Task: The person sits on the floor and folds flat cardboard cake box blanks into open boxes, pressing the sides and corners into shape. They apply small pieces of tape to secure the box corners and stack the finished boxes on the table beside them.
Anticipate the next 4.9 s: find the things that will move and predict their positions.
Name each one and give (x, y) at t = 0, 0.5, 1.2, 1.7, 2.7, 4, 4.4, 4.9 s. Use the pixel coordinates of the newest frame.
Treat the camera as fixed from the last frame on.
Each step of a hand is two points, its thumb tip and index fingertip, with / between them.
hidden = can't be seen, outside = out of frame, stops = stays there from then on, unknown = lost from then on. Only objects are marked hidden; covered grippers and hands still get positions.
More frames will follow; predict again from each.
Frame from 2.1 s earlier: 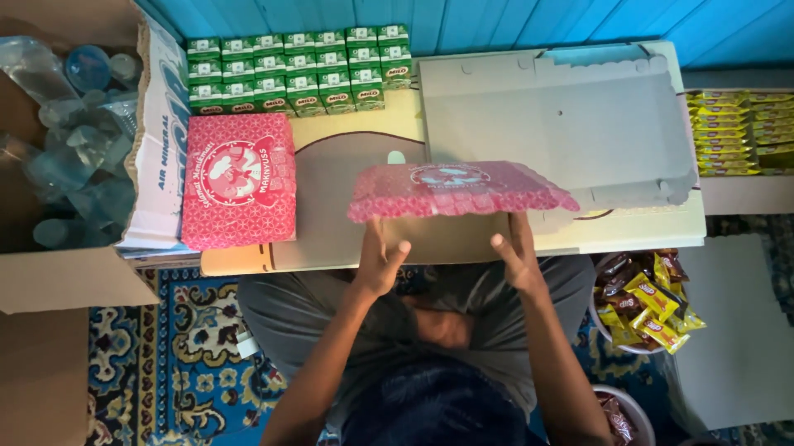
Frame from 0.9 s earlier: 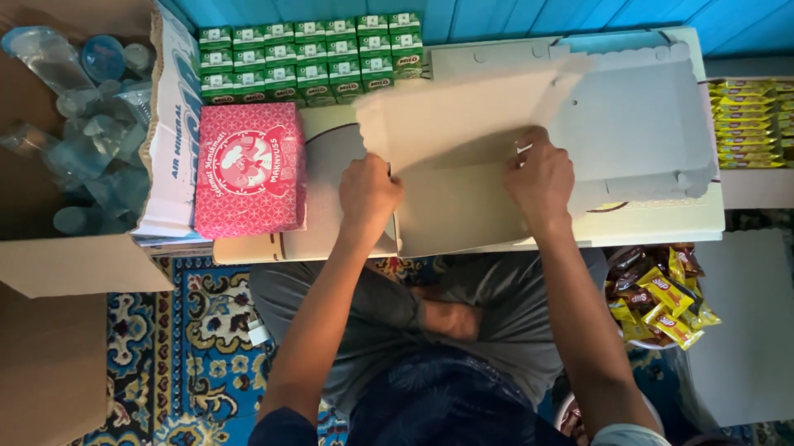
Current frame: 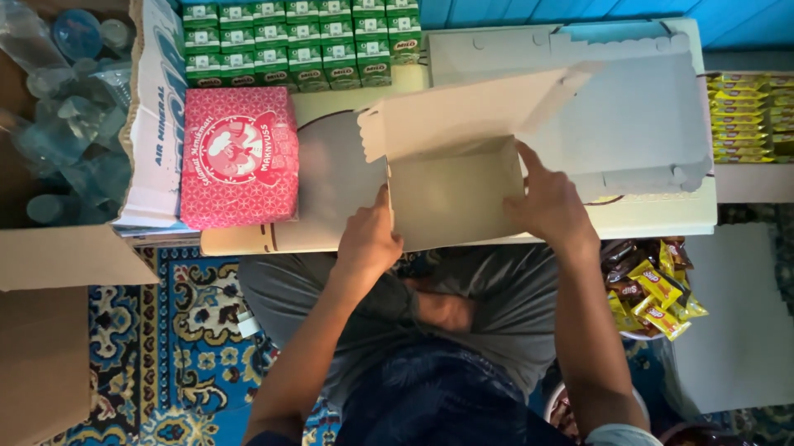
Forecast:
pink patterned cardboard cake box: (455, 171) (462, 195) (457, 186) (462, 196) (462, 198) (461, 212) (465, 202) (508, 184)
left hand: (395, 236)/(379, 188) (403, 225)/(381, 202) (387, 167)/(377, 171) (396, 206)/(374, 216) (393, 188)/(382, 195) (393, 267)/(363, 217) (430, 281)/(406, 241) (461, 301)/(470, 272)
right hand: (511, 204)/(520, 149) (504, 207)/(526, 169) (515, 159)/(519, 164) (512, 170)/(521, 195) (504, 167)/(511, 157) (530, 242)/(557, 203) (535, 222)/(561, 184) (579, 171)/(619, 138)

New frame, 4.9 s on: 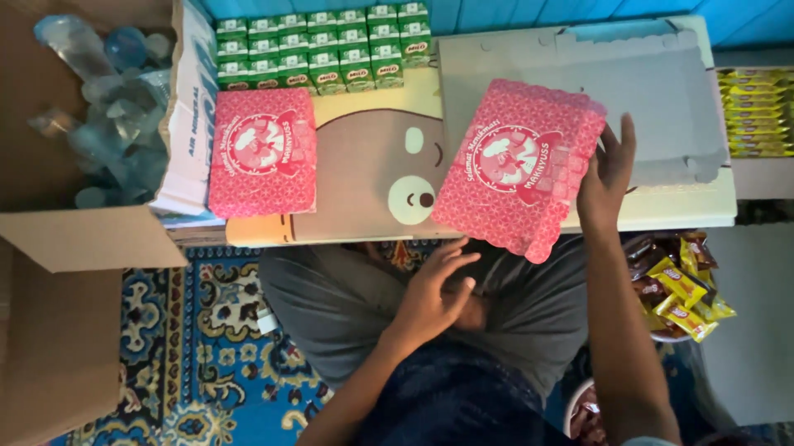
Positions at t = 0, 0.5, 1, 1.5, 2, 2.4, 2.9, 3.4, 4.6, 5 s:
pink patterned cardboard cake box: (519, 170) (514, 161) (523, 152) (529, 151) (555, 129) (518, 125) (534, 131) (557, 93) (559, 83) (563, 83)
left hand: (473, 276)/(481, 249) (438, 229)/(429, 194) (457, 225)/(451, 191) (462, 232)/(457, 203) (530, 228)/(501, 177) (486, 279)/(495, 258) (440, 263)/(450, 251) (456, 198)/(460, 162) (451, 165)/(458, 158) (476, 158)/(471, 143)
right hand: (589, 153)/(627, 120) (546, 250)/(562, 214) (554, 217)/(575, 175) (551, 217)/(598, 175) (501, 183)/(524, 159) (447, 216)/(445, 209) (463, 223)/(462, 217) (477, 185)/(492, 144) (465, 182)/(473, 139) (464, 183)/(474, 141)

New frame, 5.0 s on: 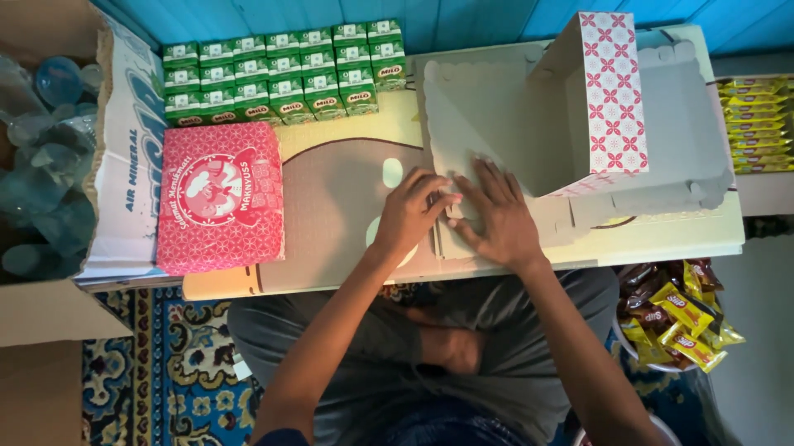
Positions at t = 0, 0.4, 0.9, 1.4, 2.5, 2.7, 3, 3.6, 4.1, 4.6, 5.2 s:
left hand: (457, 199)/(450, 183) (453, 200)/(453, 195) (449, 199)/(450, 197) (449, 215)/(450, 214) (449, 211)/(454, 211) (449, 210)/(454, 210) (448, 213)/(457, 210) (447, 211)/(454, 213) (446, 213)/(457, 211) (440, 216)/(460, 211) (451, 214)/(454, 211)
right hand: (447, 223)/(455, 177) (448, 224)/(455, 175) (496, 218)/(503, 207) (479, 233)/(467, 236) (468, 222)/(457, 236) (465, 218)/(457, 236) (466, 216)/(458, 234) (464, 221)/(458, 234) (463, 219)/(456, 232) (463, 218)/(456, 230) (474, 230)/(478, 213)

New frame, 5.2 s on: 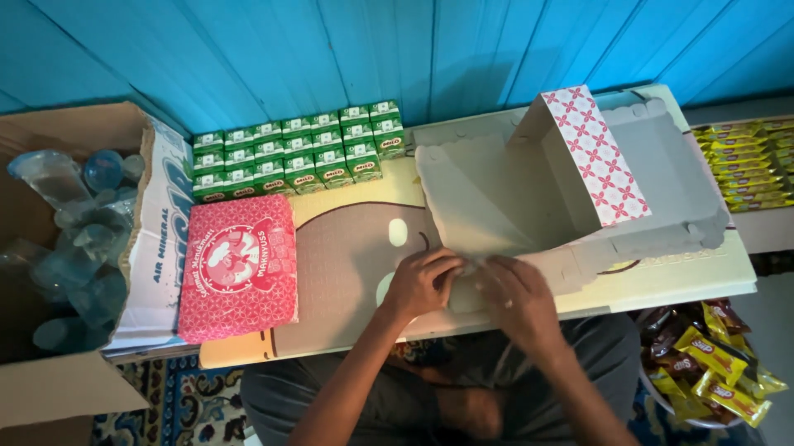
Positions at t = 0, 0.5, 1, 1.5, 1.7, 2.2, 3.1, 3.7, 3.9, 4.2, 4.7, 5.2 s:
left hand: (461, 269)/(464, 266) (459, 274)/(463, 263) (461, 271)/(462, 264) (463, 270)/(464, 266) (465, 274)/(464, 270) (464, 273)/(464, 272) (464, 266)/(471, 261) (466, 269)/(471, 264) (475, 277)/(470, 263) (471, 270)/(463, 268) stops
right hand: (485, 283)/(486, 267) (477, 273)/(475, 263) (478, 258)/(476, 259) (471, 255)/(477, 262) (471, 255)/(477, 261) (473, 253)/(475, 258) (480, 269)/(478, 265) (477, 267)/(480, 268) (481, 288)/(491, 272) (491, 313)/(530, 276) (482, 294)/(515, 252) (483, 292)/(515, 249)

